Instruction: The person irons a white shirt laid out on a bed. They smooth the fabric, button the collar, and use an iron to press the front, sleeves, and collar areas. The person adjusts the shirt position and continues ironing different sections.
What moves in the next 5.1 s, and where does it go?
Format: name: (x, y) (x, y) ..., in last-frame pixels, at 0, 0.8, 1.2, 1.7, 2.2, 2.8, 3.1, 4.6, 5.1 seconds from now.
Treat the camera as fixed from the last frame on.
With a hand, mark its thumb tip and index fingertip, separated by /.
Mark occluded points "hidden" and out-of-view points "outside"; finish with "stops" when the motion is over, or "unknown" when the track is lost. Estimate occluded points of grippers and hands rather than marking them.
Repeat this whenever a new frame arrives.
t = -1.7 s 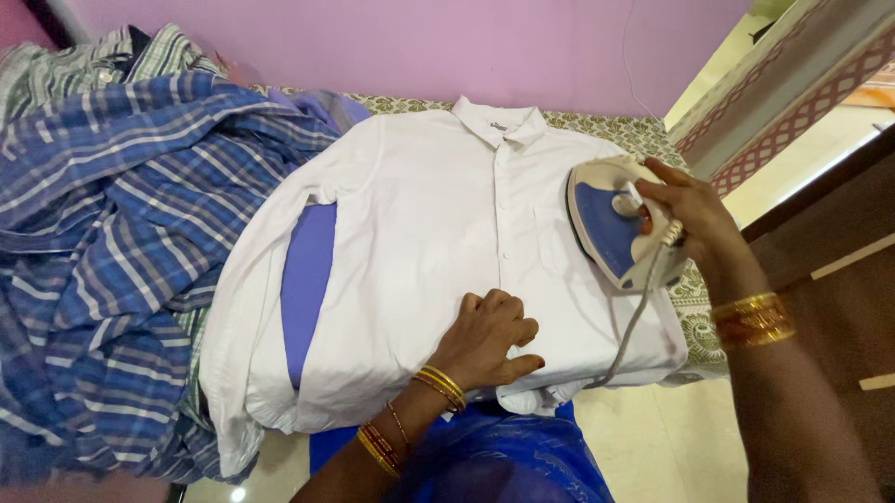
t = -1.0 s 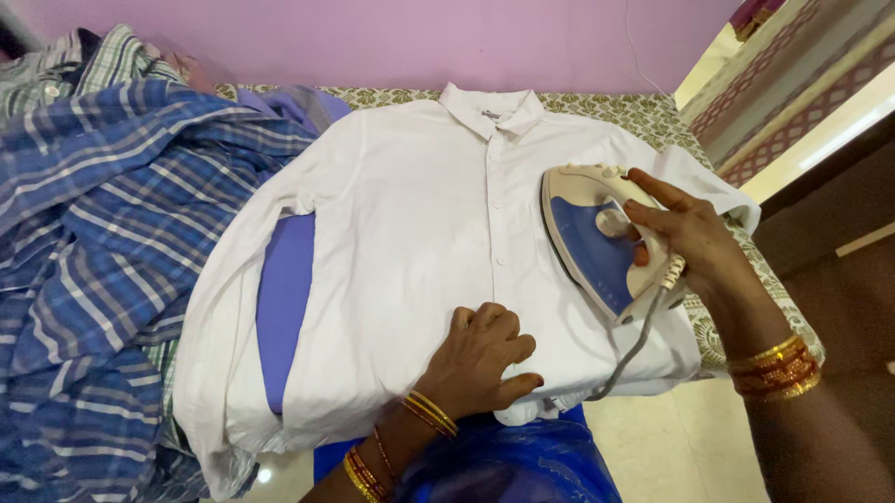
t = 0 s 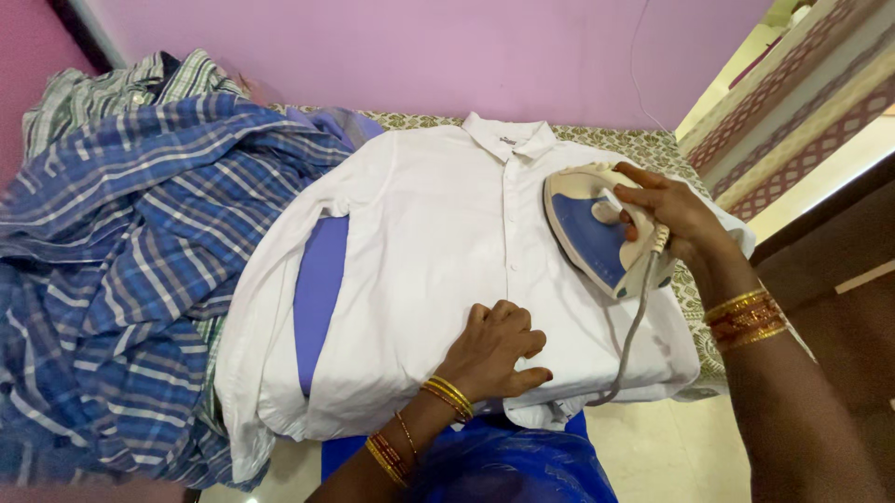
blue and cream steam iron: (604, 228) (575, 201) (569, 211) (580, 276) (560, 214) (579, 279) (597, 339) (682, 248) (687, 319)
left hand: (546, 382)/(524, 363) (545, 384)/(522, 365) (544, 383)/(521, 363) (545, 383)/(525, 362) (545, 387)/(528, 360) (541, 390)/(535, 357) (541, 388)/(536, 356) (542, 388)/(534, 359) (533, 398)/(533, 359)
right hand: (622, 192)/(616, 170) (585, 166)/(587, 146) (576, 173)/(578, 152) (592, 241)/(590, 213) (563, 181)/(570, 158) (589, 251)/(593, 220) (621, 328)/(618, 284) (705, 218)/(715, 197) (727, 292)/(715, 260)

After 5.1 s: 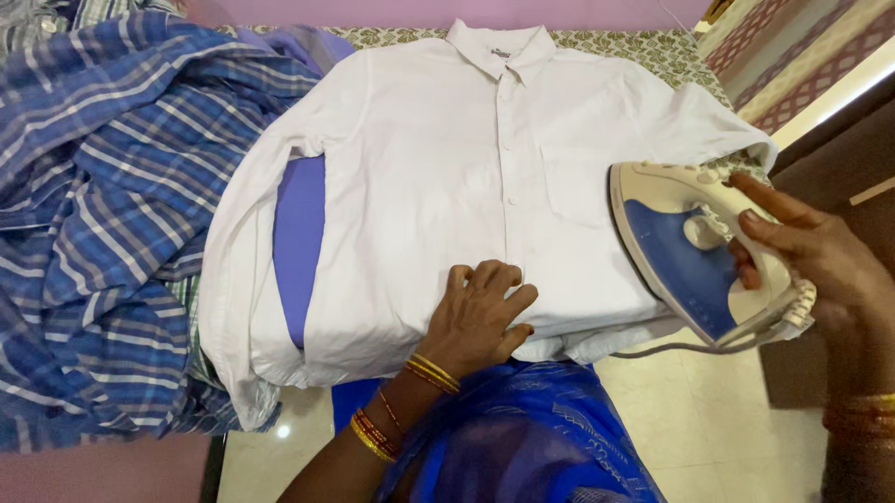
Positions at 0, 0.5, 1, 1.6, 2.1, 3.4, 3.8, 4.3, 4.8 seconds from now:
blue and cream steam iron: (699, 249) (637, 305) (643, 305) (580, 277) (497, 260) (458, 154) (459, 111) (440, 123) (439, 100)
white long-sleeved shirt: (478, 196) (478, 196) (478, 196) (478, 196) (478, 196) (486, 240) (476, 207) stops
left hand: (529, 336)/(529, 296) (517, 344)/(524, 304) (515, 343)/(518, 313) (508, 343)/(510, 314) (399, 277)/(388, 261) (318, 232)/(325, 221) (320, 229)/(320, 212) (331, 215)/(320, 199) (324, 224)/(319, 201)
right hand: (749, 219)/(738, 182) (687, 296)/(672, 252) (696, 296)/(681, 253) (616, 250)/(594, 212) (525, 228)/(519, 179) (460, 103)/(471, 71) (462, 61)/(471, 28) (448, 70)/(438, 44) (441, 44)/(439, 18)

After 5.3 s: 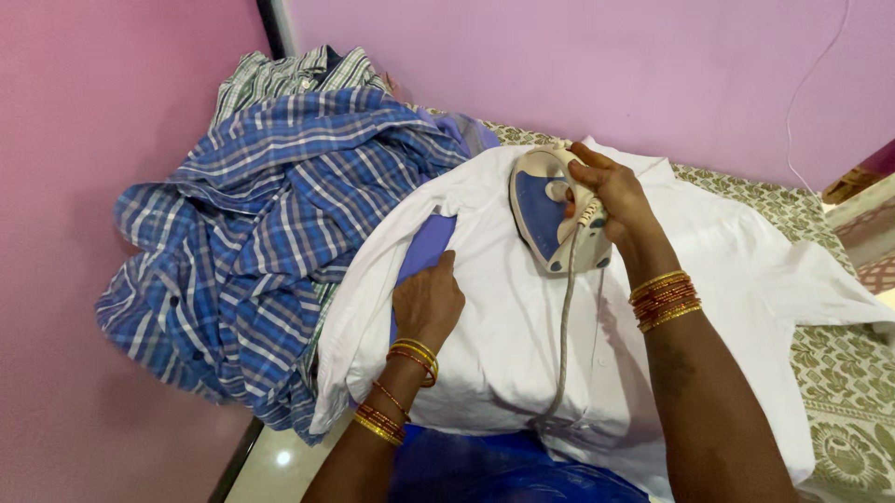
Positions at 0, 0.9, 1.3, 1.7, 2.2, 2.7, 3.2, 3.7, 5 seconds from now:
blue and cream steam iron: (555, 208) (535, 290) (576, 274) (564, 264) (518, 306) (539, 339) (582, 275) (580, 212) (551, 311)
right hand: (573, 166)/(571, 147) (554, 264)/(550, 228) (596, 244)/(599, 217) (587, 225)/(587, 203) (527, 277)/(527, 241) (554, 327)/(556, 282) (599, 244)/(607, 219) (598, 168)/(607, 152) (571, 298)/(567, 263)

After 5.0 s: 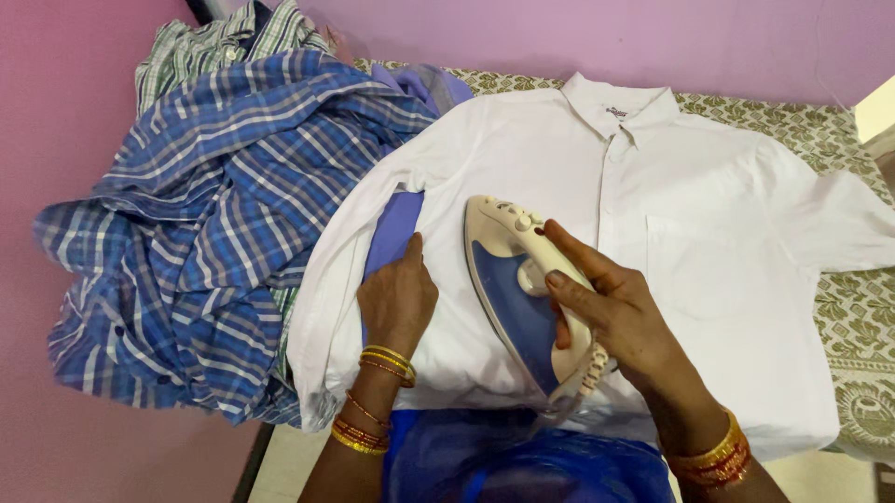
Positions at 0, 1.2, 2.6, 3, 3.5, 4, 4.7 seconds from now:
blue and cream steam iron: (531, 291) (533, 176) (472, 321) (465, 384) (517, 370) (581, 340) (573, 351)
left hand: (417, 262)/(416, 237) (419, 255)/(416, 230) (396, 342)/(365, 297) (389, 358)/(374, 315) (388, 353)/(370, 313) (393, 353)/(376, 316) (395, 354)/(384, 325)
right hand: (552, 277)/(547, 230) (547, 125)/(550, 101) (452, 290)/(455, 234) (449, 400)/(444, 319) (531, 393)/(531, 317) (611, 344)/(627, 284) (602, 343)/(613, 285)

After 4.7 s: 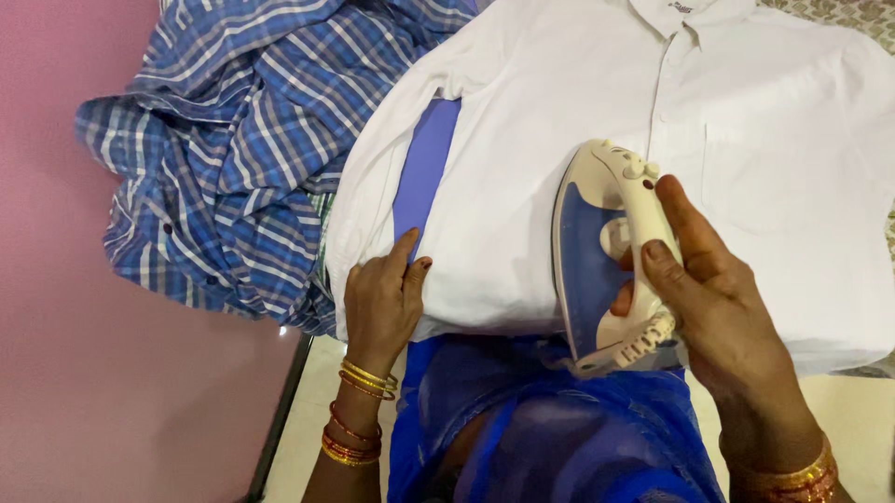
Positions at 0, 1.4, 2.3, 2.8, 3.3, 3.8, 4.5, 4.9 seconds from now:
blue and cream steam iron: (615, 254) (607, 153) (564, 164) (510, 239) (523, 269) (571, 195) (597, 88) (595, 95)
white long-sleeved shirt: (618, 154) (618, 152) (618, 149) (616, 146) (613, 159) (614, 163) (601, 171) (600, 169)
left hand: (426, 261)/(414, 232) (460, 81)/(447, 84) (445, 67)/(440, 76) (441, 68)/(438, 74) (442, 66)/(439, 76) (440, 66)/(439, 73) (439, 74)/(437, 81) (439, 74)/(435, 79)
right hand: (652, 242)/(666, 186) (631, 113)/(643, 65) (599, 141)/(578, 95) (537, 225)/(504, 176) (557, 272)/(531, 202) (607, 171)/(615, 119) (622, 26)/outside (620, 28)/outside

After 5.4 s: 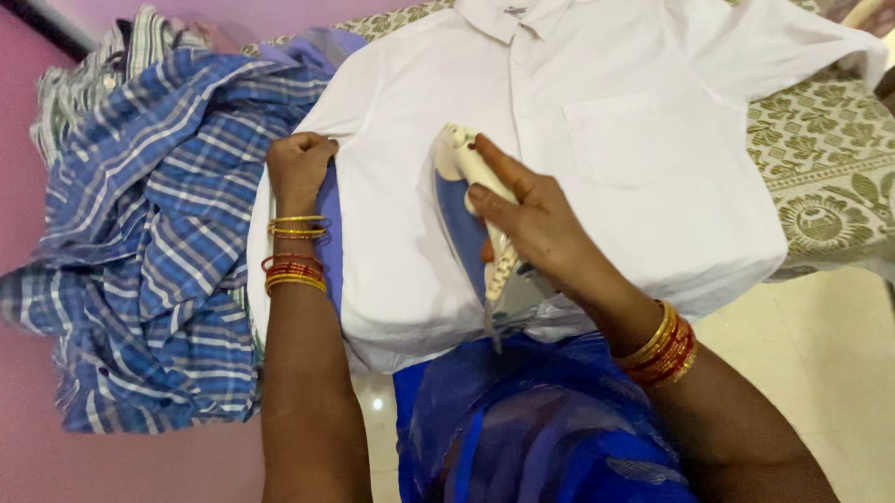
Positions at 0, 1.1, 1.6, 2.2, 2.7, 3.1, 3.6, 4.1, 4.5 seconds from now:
blue and cream steam iron: (487, 221) (625, 270) (700, 221) (867, 198) outside (805, 150) hidden hidden hidden
white long-sleeved shirt: (510, 170) (497, 170) (497, 168) (500, 167) (500, 166) (500, 176) (491, 179) (479, 192) (488, 185)
left hand: (331, 145)/(330, 146) (336, 139)/(326, 148) (339, 143)/(327, 153) (341, 146)/(330, 152) (345, 147)/(331, 154) (353, 181)/(335, 194) (359, 239)/(344, 253) (358, 320)/(334, 343) (380, 361)/(359, 378)
right hand: (472, 196)/(480, 142) (652, 319)/(672, 237) (728, 242)/(764, 174) outside outside unknown

